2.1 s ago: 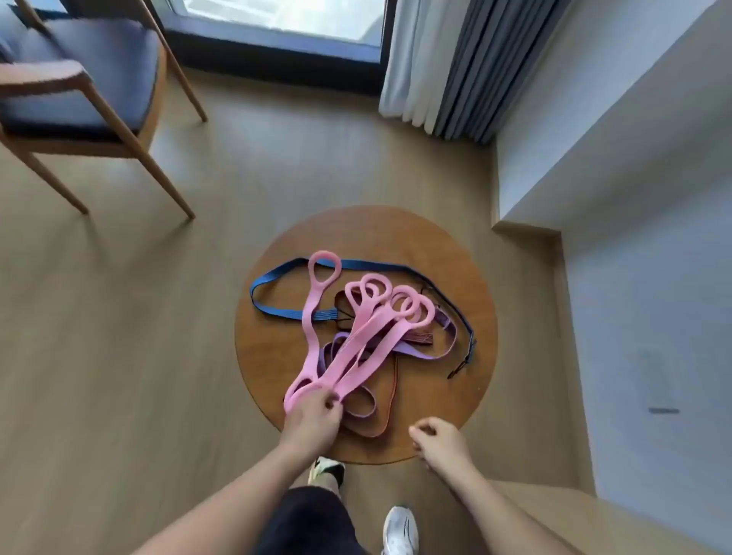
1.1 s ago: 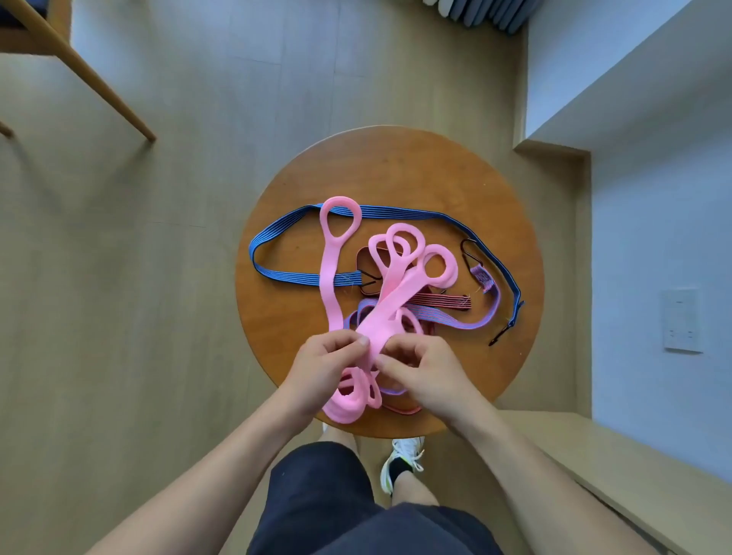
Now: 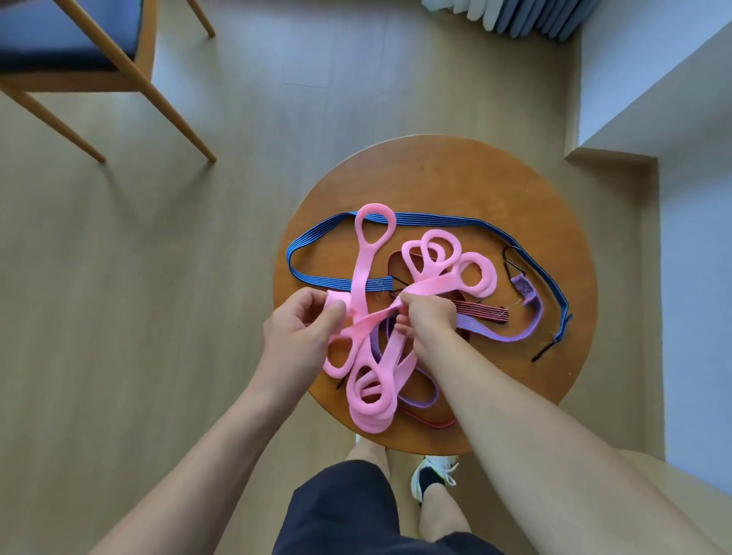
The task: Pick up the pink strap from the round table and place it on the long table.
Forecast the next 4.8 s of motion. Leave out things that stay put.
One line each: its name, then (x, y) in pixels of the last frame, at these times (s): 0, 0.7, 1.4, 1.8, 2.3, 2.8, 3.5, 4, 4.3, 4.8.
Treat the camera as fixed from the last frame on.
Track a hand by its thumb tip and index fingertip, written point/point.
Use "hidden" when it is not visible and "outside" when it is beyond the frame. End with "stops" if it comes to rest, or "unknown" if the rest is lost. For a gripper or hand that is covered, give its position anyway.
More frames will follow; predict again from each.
pink strap with ring handles: (339, 311) (488, 305) hidden outside outside outside outside outside stops
pink strap with ring handles: (400, 307) (664, 358) hidden outside outside outside stops
left hand: (337, 297)/(342, 305) (520, 292)/(478, 287) unknown
right hand: (403, 300)/(401, 303) (728, 383)/outside unknown

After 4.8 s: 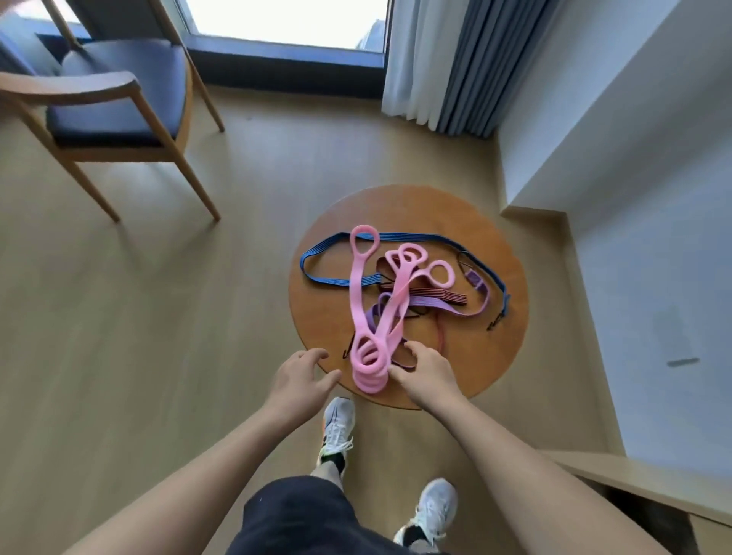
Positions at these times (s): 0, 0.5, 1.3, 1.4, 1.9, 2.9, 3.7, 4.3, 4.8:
pink strap with ring handles: (400, 315) (398, 304) (343, 245) (327, 250) (317, 273) outside outside outside outside
pink strap with ring handles: (392, 303) (392, 303) (392, 303) (392, 303) (377, 306) outside outside outside outside
left hand: (339, 369)/(328, 352) (315, 340)/(311, 334) (352, 255)/(356, 246) (334, 256)/(339, 249) (330, 279)/(332, 272) outside outside outside outside
right hand: (388, 369)/(403, 353) (398, 319)/(393, 326) (399, 306)/(397, 307) (380, 313)/(380, 323) (384, 313)/(381, 320) outside outside outside outside

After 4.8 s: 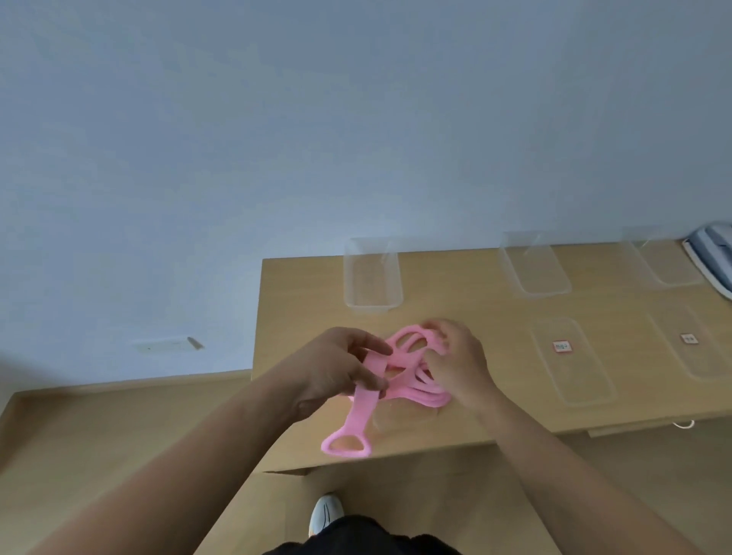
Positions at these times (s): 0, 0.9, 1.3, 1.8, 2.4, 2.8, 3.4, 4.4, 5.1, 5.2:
pink strap with ring handles: (363, 406) (527, 296) (592, 308) (573, 338) (563, 339) stops
left hand: (375, 394)/(388, 360) (526, 276)/(543, 265) (612, 265)/(596, 269) (529, 328)/(526, 348) (469, 428)/(446, 407) outside outside outside unknown
right hand: (431, 352)/(418, 333) (495, 343)/(515, 314) (582, 339)/(594, 334) (609, 328)/(602, 318) (508, 397)/(496, 366) outside outside outside outside outside

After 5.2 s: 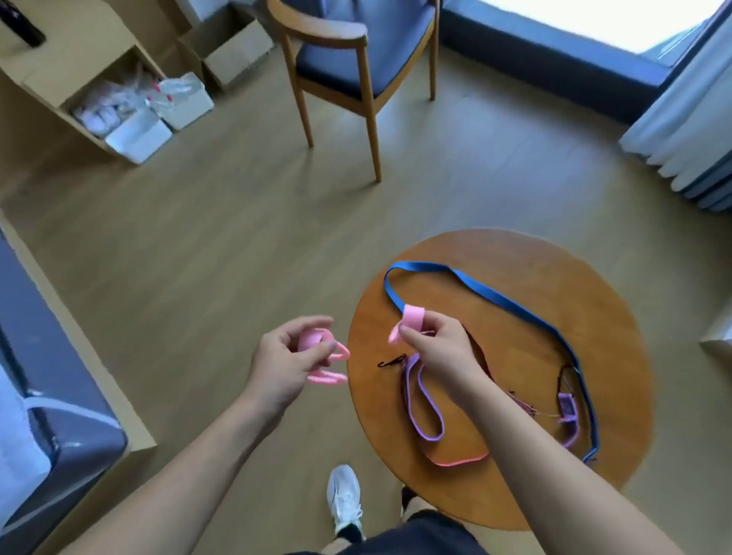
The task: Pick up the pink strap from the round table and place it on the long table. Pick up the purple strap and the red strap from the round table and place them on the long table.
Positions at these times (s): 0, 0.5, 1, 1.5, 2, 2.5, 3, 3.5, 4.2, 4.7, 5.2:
pink strap with ring handles: (320, 349) (363, 293) outside hidden hidden hidden hidden hidden hidden outside outside
pink strap with ring handles: (412, 320) (408, 461) hidden hidden hidden hidden hidden hidden hidden hidden hidden
left hand: (334, 347)/(330, 323) (417, 518)/(436, 348) unknown
right hand: (402, 328)/(401, 331) (402, 398)/(412, 383) unknown

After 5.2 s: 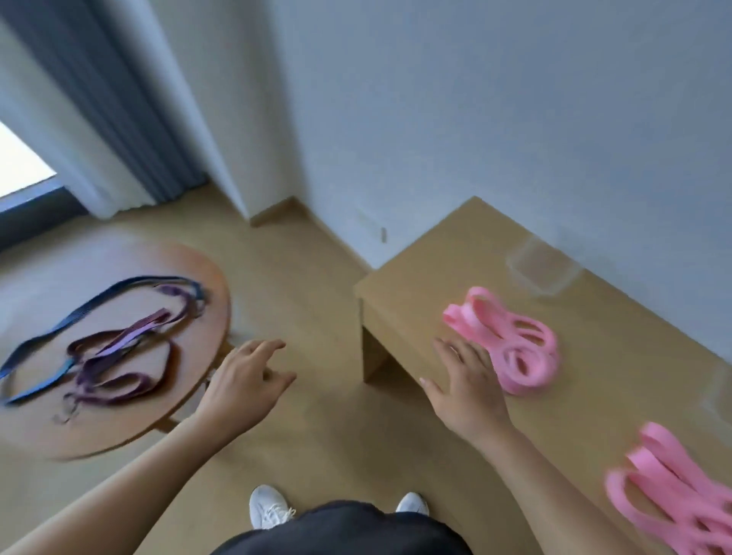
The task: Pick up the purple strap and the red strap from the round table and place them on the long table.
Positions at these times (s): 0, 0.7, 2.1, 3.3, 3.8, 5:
purple strap with hooks: (126, 341) (126, 341) (13, 303) outside outside (11, 345)
left hand: (295, 375)/(283, 345) outside (12, 289)/(8, 288) outside outside outside
right hand: (423, 381)/(437, 344) (120, 363)/(117, 327) outside outside outside outside

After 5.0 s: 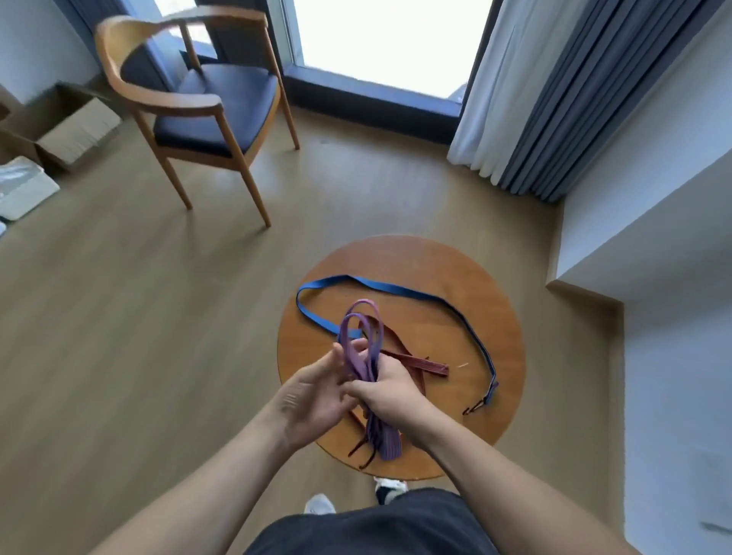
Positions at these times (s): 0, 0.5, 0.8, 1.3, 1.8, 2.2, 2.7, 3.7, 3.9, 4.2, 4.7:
purple strap with hooks: (366, 372) (297, 414) (314, 428) (347, 400) (307, 440) (283, 469) (270, 439) (370, 391) (369, 366) (342, 323) (317, 334)
red striped strap with hooks: (412, 364) (412, 364) (390, 353) (406, 350) (389, 399) (334, 440) (261, 488) (415, 400) (427, 366) (398, 313) (391, 309)
left hand: (350, 349)/(377, 345) (302, 373)/(293, 386) (329, 397)/(321, 404) (352, 390)/(347, 395) (321, 420)/(312, 423) (300, 438)/(294, 442) (297, 413)/(295, 411) (416, 377)/(407, 368) (413, 339)/(402, 334) (367, 282)/(370, 275) (352, 311)/(347, 297)
right hand: (346, 390)/(342, 377) (388, 374)/(401, 363) (411, 364)/(413, 355) (422, 371)/(425, 363) (397, 379)/(390, 380) (353, 421)/(345, 431) (329, 404)/(322, 399) (391, 303)/(416, 354) (429, 279)/(422, 319) (379, 337)/(373, 357) (367, 322)/(377, 321)

